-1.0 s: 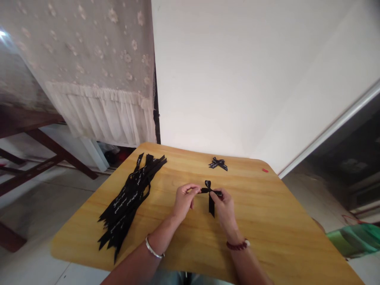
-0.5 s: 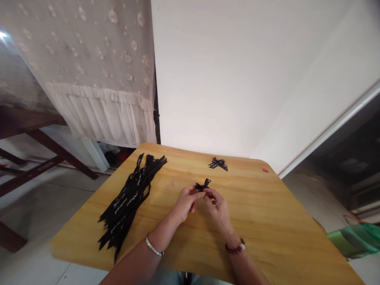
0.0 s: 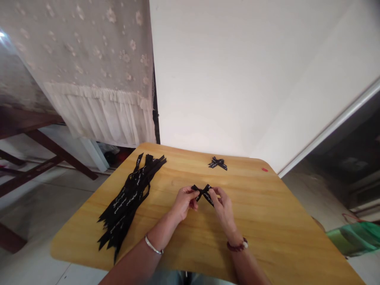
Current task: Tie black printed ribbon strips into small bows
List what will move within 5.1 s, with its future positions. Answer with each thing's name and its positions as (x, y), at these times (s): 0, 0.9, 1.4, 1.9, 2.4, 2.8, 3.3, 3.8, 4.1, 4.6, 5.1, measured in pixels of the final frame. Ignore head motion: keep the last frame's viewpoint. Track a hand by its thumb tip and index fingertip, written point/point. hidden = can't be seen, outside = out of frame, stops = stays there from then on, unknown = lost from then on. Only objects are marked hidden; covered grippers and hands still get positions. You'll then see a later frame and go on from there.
right hand: (212, 191)/(209, 193) (204, 196)/(203, 200) (211, 189)/(208, 198) (207, 192)/(209, 202) (205, 193)/(205, 197) (206, 192)/(206, 196) (208, 191)/(209, 200) (204, 194)/(207, 200) stops

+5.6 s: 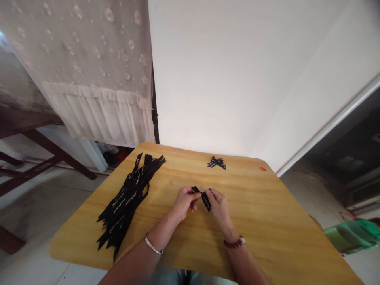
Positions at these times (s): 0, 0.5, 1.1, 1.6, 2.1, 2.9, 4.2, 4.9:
black printed ribbon bow: (202, 195) (202, 193) (208, 189) (203, 191) (198, 188) (195, 186) (202, 192) (200, 192)
left hand: (203, 194)/(200, 196) (201, 192)/(200, 195) (200, 190)/(200, 193) (203, 194)/(200, 193) (197, 188)/(194, 190) (195, 186)/(191, 186) (198, 187)/(198, 189) (200, 190)/(197, 189)
right hand: (207, 190)/(208, 200) (204, 191)/(203, 196) (211, 188)/(211, 193) (205, 192)/(206, 197) (207, 188)/(200, 197) (200, 196)/(202, 203) (206, 190)/(206, 195) (210, 188)/(208, 196)

